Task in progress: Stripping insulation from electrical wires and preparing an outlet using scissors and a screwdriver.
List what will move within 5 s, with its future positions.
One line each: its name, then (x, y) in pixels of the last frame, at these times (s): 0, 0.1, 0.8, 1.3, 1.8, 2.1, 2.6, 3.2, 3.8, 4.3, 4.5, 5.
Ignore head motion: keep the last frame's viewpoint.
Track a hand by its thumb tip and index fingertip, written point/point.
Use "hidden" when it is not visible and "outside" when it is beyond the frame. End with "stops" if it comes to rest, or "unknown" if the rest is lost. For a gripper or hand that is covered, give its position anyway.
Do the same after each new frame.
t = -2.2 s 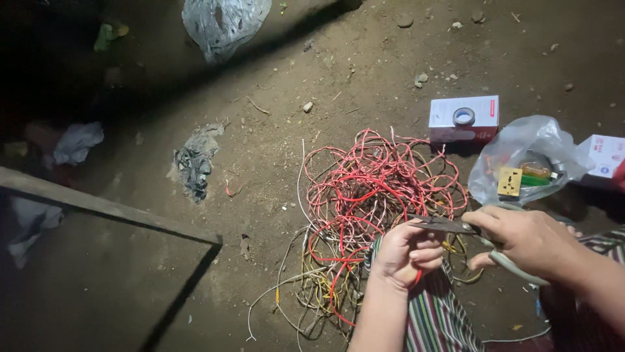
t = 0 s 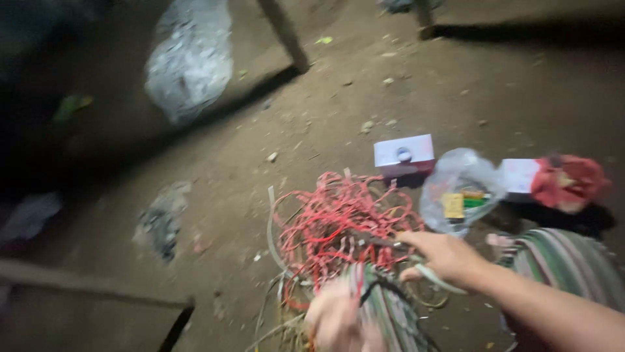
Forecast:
scissors with pale green handles: (408, 250) (412, 253) (420, 260) (423, 277) (415, 274) (408, 266) (411, 268) (412, 276) (408, 269) (414, 301) (413, 275) (414, 278)
red electrical wire: (327, 238) (311, 308) (303, 321) (302, 319) (303, 322) (302, 322) (306, 321) (310, 317) (312, 311) (317, 303) (317, 304) (311, 310)
left hand: (375, 282)/(355, 274) (375, 277)/(366, 265) (370, 257)/(371, 256) (377, 289)/(382, 281) (370, 280)/(371, 276) (371, 277)/(369, 272) (375, 277)/(378, 269) (377, 286)/(379, 280) (372, 274)/(376, 270) (384, 316)/(388, 317) (378, 288)/(384, 279) (381, 278)/(373, 263)
right hand: (406, 280)/(401, 239) (409, 281)/(404, 243) (419, 291)/(419, 254) (435, 315)/(415, 262) (427, 310)/(406, 267) (423, 316)/(403, 258) (423, 310)/(405, 260) (423, 315)/(401, 274) (410, 307)/(404, 257) (417, 313)/(402, 283) (417, 317)/(401, 272) (418, 293)/(405, 269)

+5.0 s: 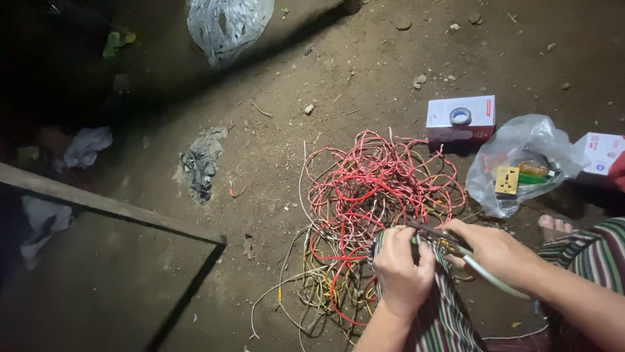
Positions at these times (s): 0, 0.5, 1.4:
left hand: (420, 243)/(414, 227) (419, 232)/(415, 218) (417, 259)/(422, 258)

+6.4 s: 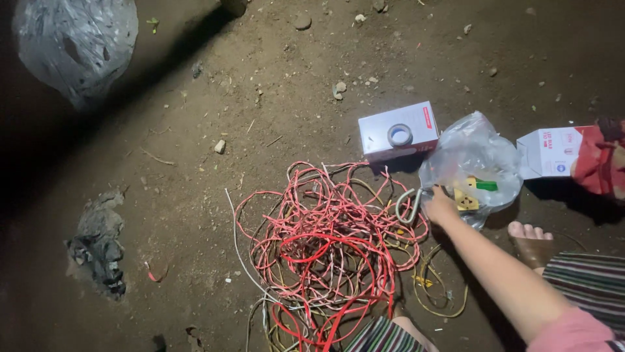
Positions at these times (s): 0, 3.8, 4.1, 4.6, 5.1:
scissors with pale green handles: (414, 203) (432, 202) stops
yellow electrical outlet: (466, 196) (468, 205) (468, 204) (457, 214) (458, 237)
right hand: (428, 202)/(433, 192) (470, 213)/(482, 218) (471, 208)/(476, 214) (452, 210)/(452, 198) (462, 235)/(459, 218)

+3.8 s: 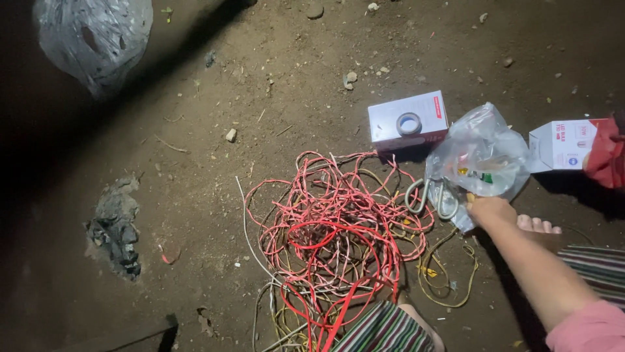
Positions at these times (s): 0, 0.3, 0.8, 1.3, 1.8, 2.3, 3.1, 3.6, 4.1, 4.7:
yellow electrical outlet: (472, 198) (472, 198) (460, 207) (460, 229) (439, 287) (503, 330) (470, 347) (418, 291) (422, 319) (423, 311)
orange and black screwdriver: hidden hidden (459, 193) (454, 193) (414, 245) (457, 266) (459, 278) (574, 222) (561, 265) (559, 302)
right hand: (473, 205)/(485, 211) (474, 201)/(479, 208) (455, 202)/(456, 191) (464, 227)/(461, 211) (454, 306)/(446, 260) (497, 322)/(497, 273) (477, 283)/(460, 272) (596, 223)/(578, 187) (589, 257)/(580, 215) (570, 317)/(559, 273)

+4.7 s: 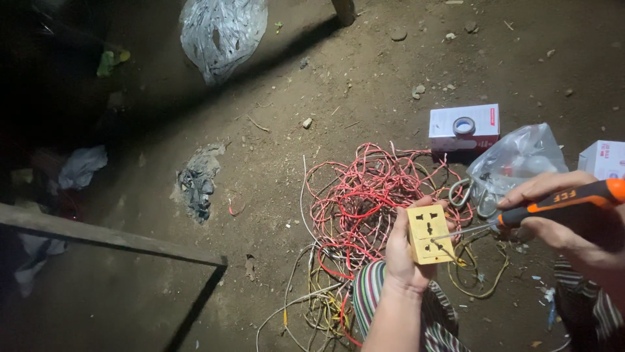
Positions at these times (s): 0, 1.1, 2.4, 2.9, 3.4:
orange and black screwdriver: (522, 213) (518, 209) (513, 218) (516, 228) (515, 199)
left hand: (401, 208)/(427, 199) (390, 207)/(420, 195) (393, 206)/(415, 195) (400, 206)/(423, 200) (400, 204)/(422, 199)
right hand: (529, 225)/(525, 193) (527, 214)/(517, 192) (514, 234)/(508, 218) (525, 249)/(510, 232) (517, 204)/(516, 194)

